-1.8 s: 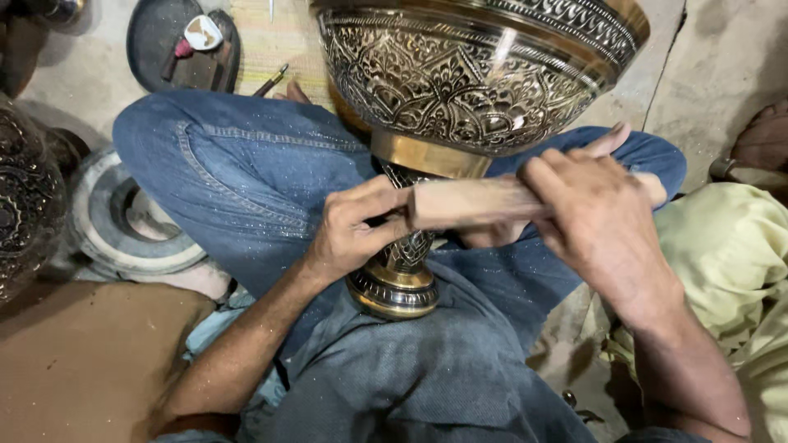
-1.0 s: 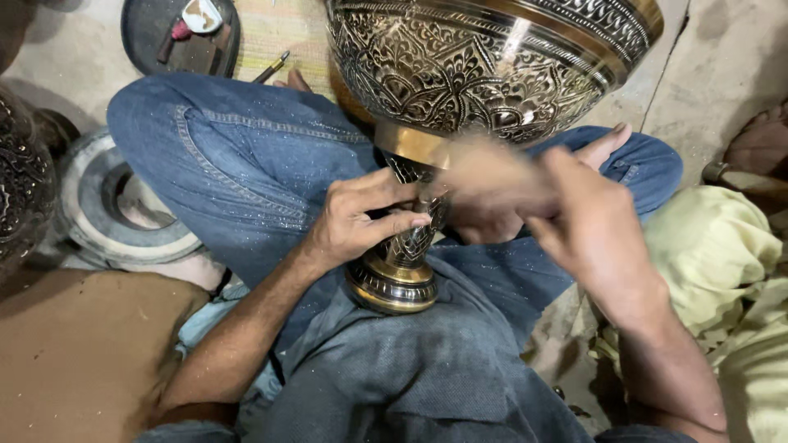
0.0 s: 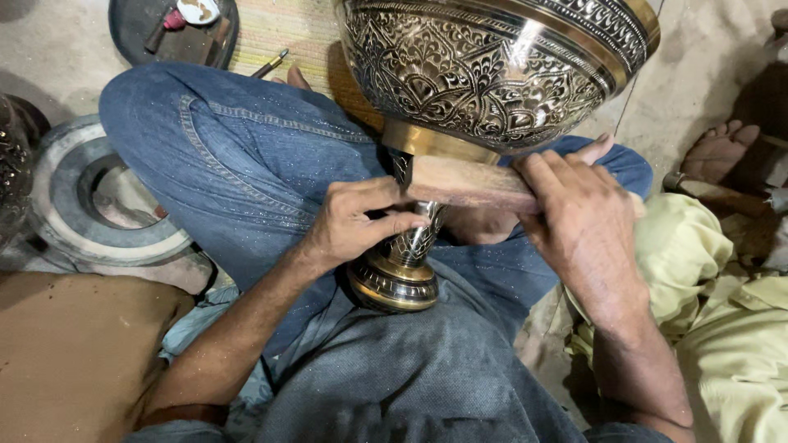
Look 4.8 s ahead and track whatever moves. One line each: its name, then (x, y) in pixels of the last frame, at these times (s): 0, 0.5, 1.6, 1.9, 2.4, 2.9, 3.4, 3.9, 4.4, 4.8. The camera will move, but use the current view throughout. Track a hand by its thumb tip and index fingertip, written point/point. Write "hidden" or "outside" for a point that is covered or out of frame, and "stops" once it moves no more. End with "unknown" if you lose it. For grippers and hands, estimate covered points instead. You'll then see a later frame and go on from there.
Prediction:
wooden mallet stick: (520, 190) (557, 170) (516, 203) (518, 204) (637, 174) (572, 178) (508, 209) (490, 227) (497, 227) (527, 207)
small metal chisel: (409, 206) (424, 204) (417, 208) (417, 206) (432, 204) (425, 206) (408, 215) (408, 247) (411, 244) (420, 238)
left hand: (418, 223)/(415, 200) (421, 222)/(430, 188) (424, 224)/(434, 190) (423, 221)/(432, 188) (420, 222)/(434, 191) (413, 223)/(429, 195) (403, 222)/(416, 199) (419, 261)/(417, 235) (419, 261)/(419, 229) (416, 261)/(421, 228)
right hand: (527, 216)/(527, 170) (528, 197)/(542, 155) (529, 223)/(537, 195) (533, 221)/(541, 199) (563, 181)/(572, 168) (524, 203)/(539, 190) (516, 228)/(525, 198) (498, 248)/(499, 202) (504, 251)/(510, 210) (492, 225)/(507, 208)

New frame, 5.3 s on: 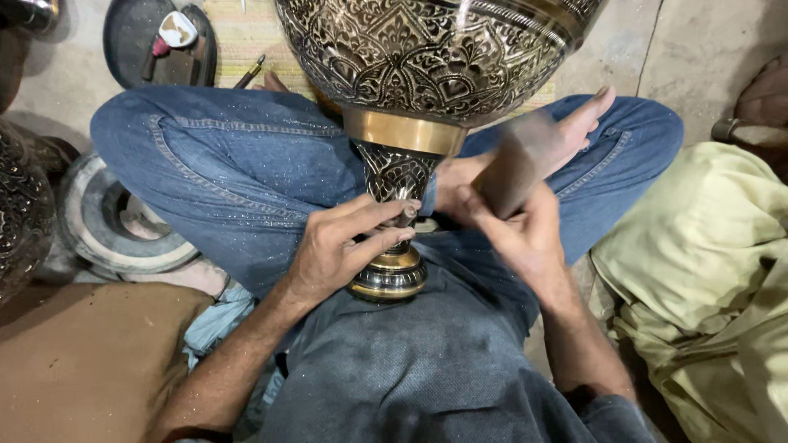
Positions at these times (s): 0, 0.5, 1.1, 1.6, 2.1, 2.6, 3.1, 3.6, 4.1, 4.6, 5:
wooden mallet stick: (513, 175) (507, 188) (473, 210) (469, 210) (471, 206) (477, 183) (486, 178) (485, 186) (482, 184) (491, 176) (483, 193)
small metal chisel: (408, 215) (407, 217) (382, 230) (385, 224) (388, 218) (391, 213) (380, 224) (375, 228) (389, 218) (399, 207) (376, 222)
left hand: (401, 239)/(403, 207) (402, 237)/(403, 206) (397, 230)/(403, 201) (403, 241)/(405, 215) (402, 237)/(400, 209) (394, 231)/(396, 204) (398, 236)/(390, 212) (398, 231)/(388, 212) (398, 232)/(392, 200) stops
right hand: (470, 202)/(482, 195) (474, 214)/(480, 194) (491, 223)/(490, 197) (486, 228)/(484, 194) (487, 227)/(489, 197) (490, 204)/(484, 159) (495, 197)/(487, 155) (495, 201)/(485, 162) (493, 194)/(498, 162) (492, 198)/(498, 140) (493, 205)/(491, 180)

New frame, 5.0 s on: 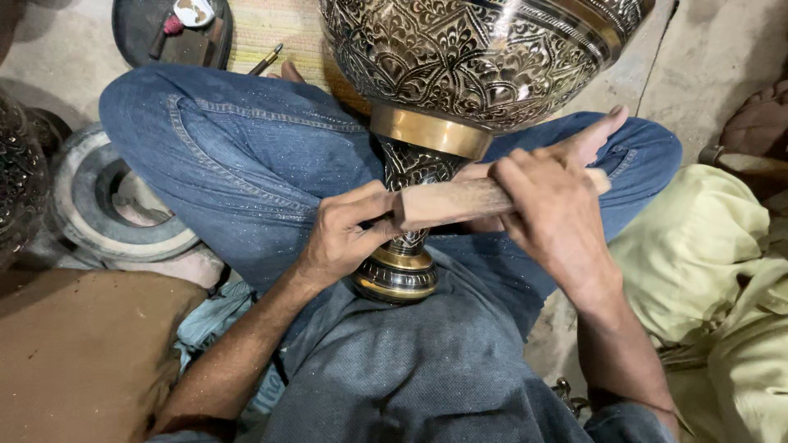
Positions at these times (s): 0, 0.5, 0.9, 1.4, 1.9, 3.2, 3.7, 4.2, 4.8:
engraved black and brass vase: (452, 94) (452, 94) (452, 94) (452, 94) (452, 94) (452, 94) (447, 83) (420, 86) (435, 93)
wooden mallet stick: (497, 196) (497, 195) (496, 198) (498, 190) (532, 173) (519, 170) (666, 27) (611, 30) (616, 99)
small metal chisel: (389, 217) (391, 217) (387, 218) (413, 209) (415, 209) (373, 166) hidden hidden (381, 154)
left hand: (407, 225)/(411, 198) (405, 220)/(408, 193) (403, 222)/(410, 199) (404, 225)/(412, 196) (406, 229)/(418, 201) (366, 178)/(371, 164) unknown
right hand: (505, 208)/(507, 183) (507, 209)/(506, 175) (501, 212)/(503, 178) (498, 205)/(509, 162) (490, 194)/(501, 190) (530, 186)/(548, 138) (605, 25)/outside (610, 11)/(582, 19) (564, 142)/(599, 119)

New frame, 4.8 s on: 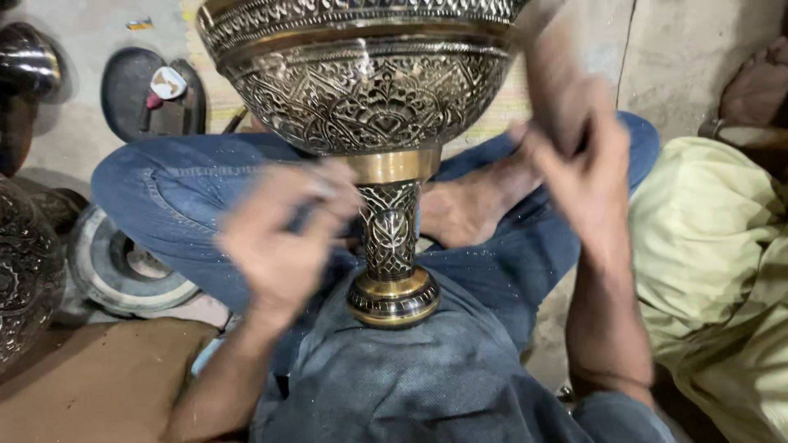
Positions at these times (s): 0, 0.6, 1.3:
wooden mallet stick: (560, 86) (477, 173) (487, 165)
small metal chisel: (320, 191) (383, 236) (379, 231)
left hand: (327, 185)/(316, 173) (396, 245)/(381, 223) (394, 245)/(380, 217)
right hand: (519, 138)/(550, 108) (479, 196)/(466, 149) (480, 186)/(477, 144)

